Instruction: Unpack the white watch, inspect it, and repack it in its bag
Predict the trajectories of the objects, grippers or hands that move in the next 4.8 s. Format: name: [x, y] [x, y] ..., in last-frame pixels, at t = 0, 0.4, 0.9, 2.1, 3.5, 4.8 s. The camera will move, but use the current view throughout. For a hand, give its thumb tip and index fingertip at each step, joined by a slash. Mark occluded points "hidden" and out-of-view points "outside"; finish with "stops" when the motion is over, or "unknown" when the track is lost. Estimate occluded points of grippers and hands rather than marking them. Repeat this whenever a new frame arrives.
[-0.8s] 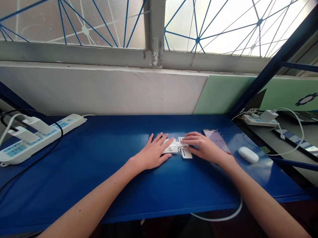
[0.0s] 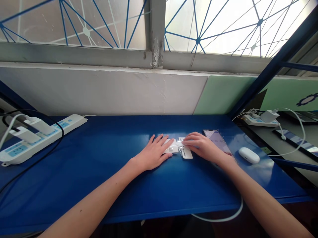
right hand: [187, 146]/[181, 146] [183, 147]/[181, 145] [185, 148]/[178, 150] [183, 159]/[176, 148] [182, 158]/[176, 147] [179, 162]/[172, 146]

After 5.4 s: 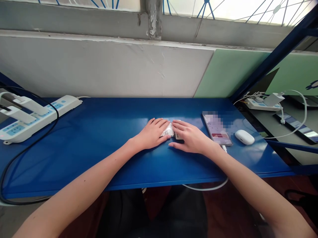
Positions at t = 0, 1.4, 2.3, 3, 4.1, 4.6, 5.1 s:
clear plastic bag with white header: [170, 130] [168, 119] [174, 116] [173, 117] [168, 123] stops
white watch: [168, 131] [167, 119] [173, 121] [173, 121] [168, 124] stops
left hand: [170, 135]/[171, 123] [164, 124]/[163, 113] [162, 116]/[164, 106] [167, 128]/[173, 113] [165, 130]/[164, 114] [167, 132]/[164, 115] unknown
right hand: [171, 145]/[168, 131] [178, 120]/[172, 112] [186, 105]/[183, 109] [183, 105]/[181, 108] [173, 134]/[174, 114] stops

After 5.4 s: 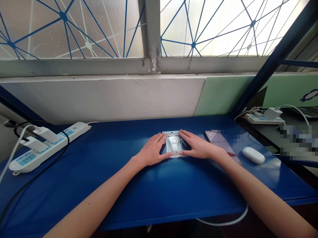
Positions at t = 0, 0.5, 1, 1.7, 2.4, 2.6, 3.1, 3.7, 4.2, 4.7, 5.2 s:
left hand: [173, 154]/[169, 135] [173, 157]/[168, 136] [170, 150]/[168, 135] [168, 147]/[165, 135] [166, 151]/[163, 136] stops

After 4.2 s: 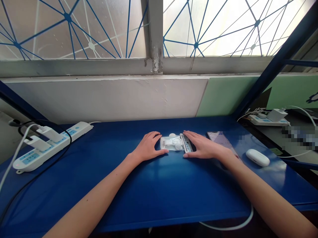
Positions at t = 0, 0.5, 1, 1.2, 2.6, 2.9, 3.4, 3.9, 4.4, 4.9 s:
right hand: [186, 157]/[183, 133] [184, 153]/[183, 133] [186, 153]/[181, 136] [185, 142]/[178, 139] [182, 152]/[179, 137] [184, 153]/[180, 137] [187, 157]/[184, 133] [187, 155]/[183, 134] [182, 148]/[177, 139] [184, 143]/[181, 140]

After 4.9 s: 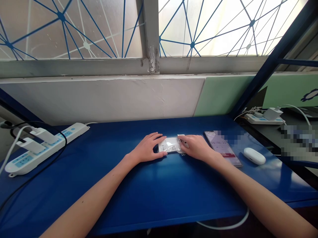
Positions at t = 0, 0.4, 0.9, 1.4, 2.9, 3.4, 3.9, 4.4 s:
right hand: [182, 143]/[178, 140] [182, 143]/[178, 141] [182, 143]/[177, 140] [181, 143]/[177, 139] [180, 148]/[176, 139] stops

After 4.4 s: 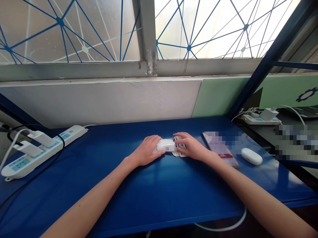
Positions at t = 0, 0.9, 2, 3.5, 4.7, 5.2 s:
white watch: [170, 145] [173, 145] [173, 144] [176, 142] [181, 139] [186, 132]
right hand: [176, 149]/[173, 145] [184, 146]/[181, 144] [182, 144]/[180, 142] [184, 142]/[182, 141] [184, 138]/[183, 136] [185, 135]/[182, 136]

